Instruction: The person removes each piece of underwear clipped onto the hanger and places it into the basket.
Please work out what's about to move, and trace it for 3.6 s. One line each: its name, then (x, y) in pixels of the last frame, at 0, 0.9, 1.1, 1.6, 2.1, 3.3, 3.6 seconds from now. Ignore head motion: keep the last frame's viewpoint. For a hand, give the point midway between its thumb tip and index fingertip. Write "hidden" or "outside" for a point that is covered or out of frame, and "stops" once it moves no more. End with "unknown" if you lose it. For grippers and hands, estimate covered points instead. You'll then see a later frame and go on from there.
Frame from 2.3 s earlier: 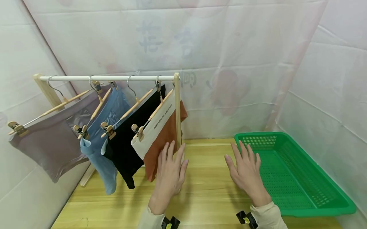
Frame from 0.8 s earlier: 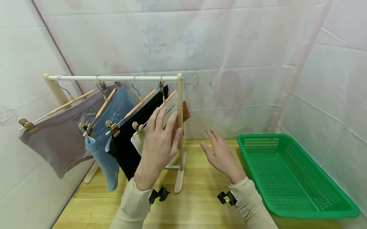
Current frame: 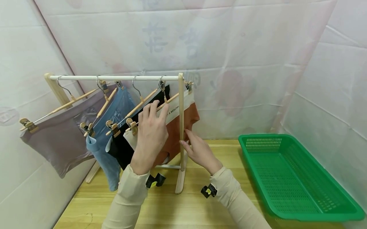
orange underwear with white waistband: (171, 128) (165, 128) (163, 128) (159, 127) (159, 130) (142, 149) (147, 157)
wooden clip hanger: (165, 104) (160, 102) (159, 100) (154, 96) (154, 100) (141, 113) (148, 120)
left hand: (166, 111) (153, 106) (152, 105) (145, 101) (145, 105) (127, 119) (136, 123)
right hand: (184, 137) (183, 134) (183, 132) (183, 130) (184, 129) (189, 123) (196, 119)

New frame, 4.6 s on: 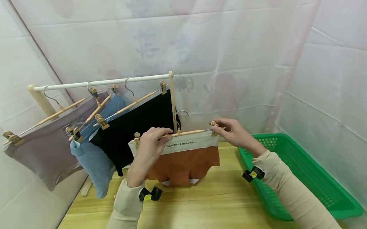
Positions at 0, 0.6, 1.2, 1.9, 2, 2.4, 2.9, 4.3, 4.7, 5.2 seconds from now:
orange underwear with white waistband: (179, 159) (182, 164) (183, 164) (183, 165) (183, 165) (179, 171) (176, 175) stops
wooden clip hanger: (178, 134) (184, 138) (184, 138) (185, 139) (185, 139) (187, 139) (188, 139) (192, 140) (193, 140) (196, 141)
left hand: (174, 137) (181, 141) (181, 141) (182, 142) (182, 142) (184, 143) (185, 142) (190, 144) (190, 143) (178, 134)
right hand: (214, 128) (220, 135) (220, 136) (220, 136) (221, 136) (222, 135) (221, 131) (195, 146) (196, 145) (198, 143)

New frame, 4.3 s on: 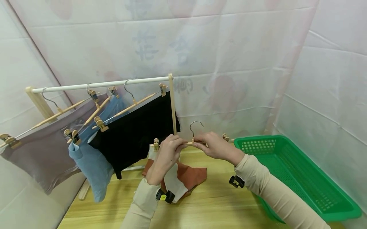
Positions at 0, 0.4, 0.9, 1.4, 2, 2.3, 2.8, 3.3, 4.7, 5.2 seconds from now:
wooden clip hanger: (192, 142) (193, 142) (196, 143) (198, 143) (198, 144) (198, 144) (199, 143) (199, 143) (191, 147) (188, 145)
left hand: (190, 146) (190, 146) (178, 136) (170, 141) (169, 144) (169, 143) (171, 140) (179, 138) (192, 150) (188, 148)
right hand: (195, 148) (196, 147) (198, 145) (201, 146) (201, 146) (201, 145) (202, 145) (201, 145) (193, 150) (193, 146)

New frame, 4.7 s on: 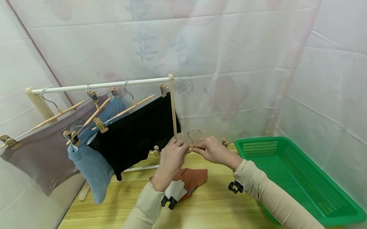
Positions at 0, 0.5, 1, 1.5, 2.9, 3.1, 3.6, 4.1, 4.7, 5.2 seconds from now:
orange underwear with white waistband: (183, 184) (183, 184) (183, 184) (183, 184) (175, 188) (175, 188) (175, 179) (196, 173) (244, 141) (257, 146)
wooden clip hanger: (191, 149) (188, 146) (174, 142) (160, 144) (150, 151) (150, 152) (151, 152) (153, 152) (158, 152) (158, 153)
left hand: (192, 152) (188, 149) (174, 145) (160, 147) (150, 155) (150, 156) (151, 156) (154, 156) (158, 156) (158, 157)
right hand: (194, 152) (194, 148) (193, 158) (190, 167) (174, 186) (177, 191) (182, 182) (204, 174) (250, 143) (269, 145)

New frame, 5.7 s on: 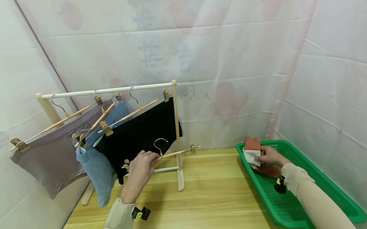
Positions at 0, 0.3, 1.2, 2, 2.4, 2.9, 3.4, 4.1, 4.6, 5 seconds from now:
orange underwear with white waistband: (256, 157) (254, 159) (256, 161) (264, 164) stops
wooden clip hanger: (162, 156) (162, 156) (161, 157) (155, 154) (150, 151) (145, 148) (141, 146) (138, 141) (141, 134) (135, 133)
left hand: (162, 160) (162, 161) (162, 161) (155, 157) (150, 155) (145, 152) (141, 149) (138, 144) (140, 136) (133, 136)
right hand: (260, 158) (259, 162) (261, 169) (241, 138) (216, 136) (189, 139) (178, 137) stops

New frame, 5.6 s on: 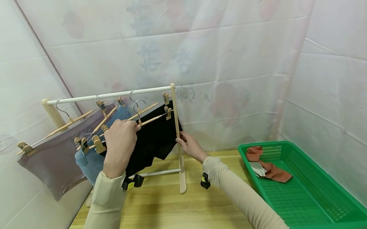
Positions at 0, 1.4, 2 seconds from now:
wooden clip hanger: (140, 125) (160, 110) (159, 110)
left hand: (138, 129) (159, 113) (158, 114)

